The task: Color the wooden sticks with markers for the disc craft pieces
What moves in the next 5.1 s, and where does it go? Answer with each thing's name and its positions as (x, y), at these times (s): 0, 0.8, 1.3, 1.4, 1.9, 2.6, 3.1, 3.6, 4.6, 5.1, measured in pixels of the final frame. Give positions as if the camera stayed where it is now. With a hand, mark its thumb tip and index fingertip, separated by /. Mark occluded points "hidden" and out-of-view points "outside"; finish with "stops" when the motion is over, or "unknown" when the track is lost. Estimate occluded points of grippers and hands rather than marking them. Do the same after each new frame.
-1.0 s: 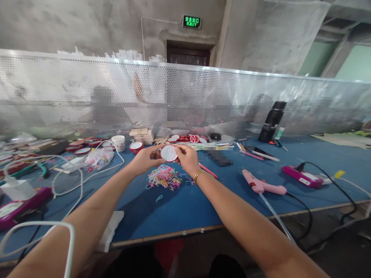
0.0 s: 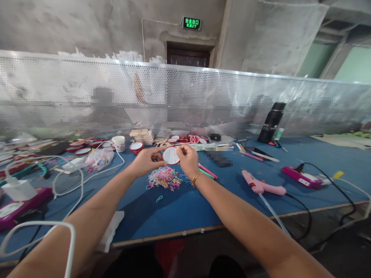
white disc with red rim: (171, 155) (163, 160) (169, 155) (172, 156) (175, 162) (175, 165) (174, 165) (173, 165) (173, 163) (176, 157)
left hand: (167, 164)/(169, 149) (164, 154)/(164, 153) (164, 154)/(162, 158) (162, 154)/(161, 158) (157, 154)/(156, 157) (159, 160)/(158, 162) (161, 160)/(159, 161) (158, 158)/(156, 160) (160, 162)/(159, 164) (174, 176)/(172, 163)
right hand: (177, 147)/(176, 152) (168, 156)/(167, 157) (174, 151)/(173, 152) (177, 151)/(176, 150) (180, 158)/(180, 159) (180, 162)/(178, 162) (180, 161)/(178, 161) (179, 160)/(178, 160) (179, 158)/(177, 159) (182, 152)/(180, 151)

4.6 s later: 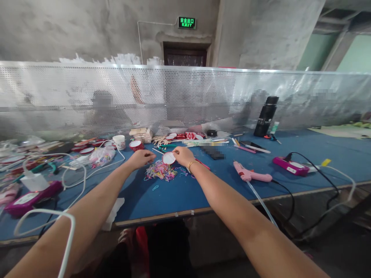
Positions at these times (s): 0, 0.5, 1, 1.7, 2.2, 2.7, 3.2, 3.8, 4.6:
white disc with red rim: (169, 158) (171, 152) (175, 148) (174, 147) (174, 147) (176, 148) (176, 147) (175, 149) (174, 150)
pile of colorful rubber bands: (161, 171) (162, 173) (164, 175) (165, 176) (167, 179) (161, 173) (161, 173) (161, 173) (164, 179)
left hand: (156, 157)/(155, 159) (169, 169)/(167, 158) (181, 171)/(180, 163) (184, 173)/(185, 169) (173, 179)/(172, 182) (171, 155)/(169, 154) (166, 161)/(167, 161) (163, 159)/(162, 160) (172, 169)/(174, 172)
right hand: (174, 154)/(172, 154) (177, 148)/(175, 147) (181, 144)/(180, 143) (181, 144)/(179, 144) (181, 143)/(179, 143) (183, 145)/(181, 145) (183, 144)/(181, 145) (182, 146)/(179, 146) (180, 147)/(178, 147)

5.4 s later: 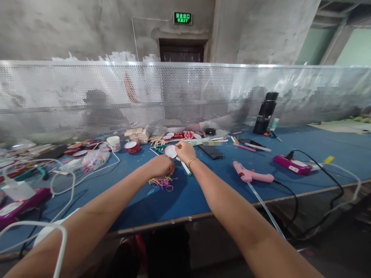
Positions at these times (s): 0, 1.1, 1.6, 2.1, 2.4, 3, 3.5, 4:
white disc with red rim: (170, 151) (171, 152) (170, 153) (171, 152) (171, 151) (170, 151) (159, 157) (155, 159)
left hand: (169, 173)/(171, 174) (167, 167)/(174, 160) (166, 166)/(167, 160) (165, 160)/(165, 158) (165, 159)/(164, 157) (161, 159)/(163, 163) (159, 156)/(159, 152) (152, 157)/(154, 154)
right hand: (177, 147)/(175, 148) (177, 148)/(175, 148) (176, 148)/(175, 148) (178, 148)/(176, 148) (178, 147)/(176, 148) (177, 147)/(176, 146) (165, 153)/(164, 152) (181, 145)/(179, 145)

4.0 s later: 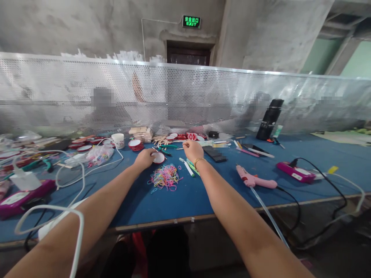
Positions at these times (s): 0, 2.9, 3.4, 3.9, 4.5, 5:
flat wooden stick: hidden hidden (161, 144) (164, 146) (165, 149) (163, 152)
left hand: (156, 156)/(158, 153) (159, 157)/(160, 155) (165, 150)/(164, 156) (166, 153)/(167, 157) (166, 154)/(166, 158) (164, 151)/(157, 162)
right hand: (185, 146)/(183, 146) (170, 137)/(170, 137) (162, 150)/(161, 142) (165, 150)/(164, 147) (168, 145)/(168, 147) (164, 147)/(165, 155)

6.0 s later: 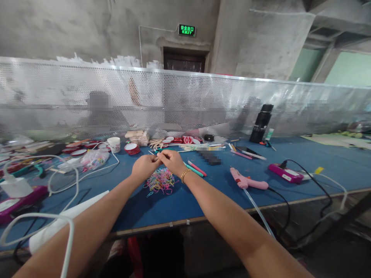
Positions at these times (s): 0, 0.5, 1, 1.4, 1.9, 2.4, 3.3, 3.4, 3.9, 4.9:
flat wooden stick: hidden hidden hidden hidden (157, 151) (156, 150) (159, 151) (159, 152) (157, 151) (162, 163)
pink marker: (197, 168) (197, 168) (197, 168) (197, 168) (197, 168) (197, 168) (197, 168) (197, 168) (202, 165) (173, 151)
left hand: (161, 159)/(156, 167) (161, 157)/(157, 166) (161, 157)/(158, 166) (160, 156)/(156, 166) (155, 151)/(156, 157) (155, 151)/(159, 154) (158, 153)/(160, 157) (158, 154)/(161, 157) (157, 153)/(158, 157) (167, 158)/(167, 163)
right hand: (158, 154)/(162, 162) (159, 150)/(163, 159) (159, 150)/(162, 160) (158, 152)/(160, 160) (176, 139)/(174, 145) (192, 160)/(194, 158) (196, 168)/(197, 165) (196, 167)/(197, 164) (197, 164)/(197, 160) (164, 148)/(171, 146)

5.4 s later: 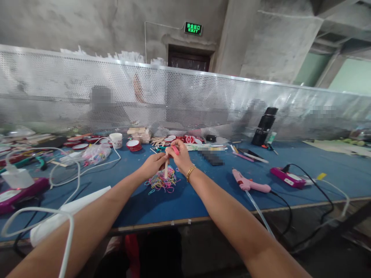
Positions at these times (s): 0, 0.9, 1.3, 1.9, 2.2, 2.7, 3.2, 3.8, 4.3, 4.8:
right hand: (167, 147)/(173, 146) (179, 139)/(174, 142) (173, 146)/(174, 150) stops

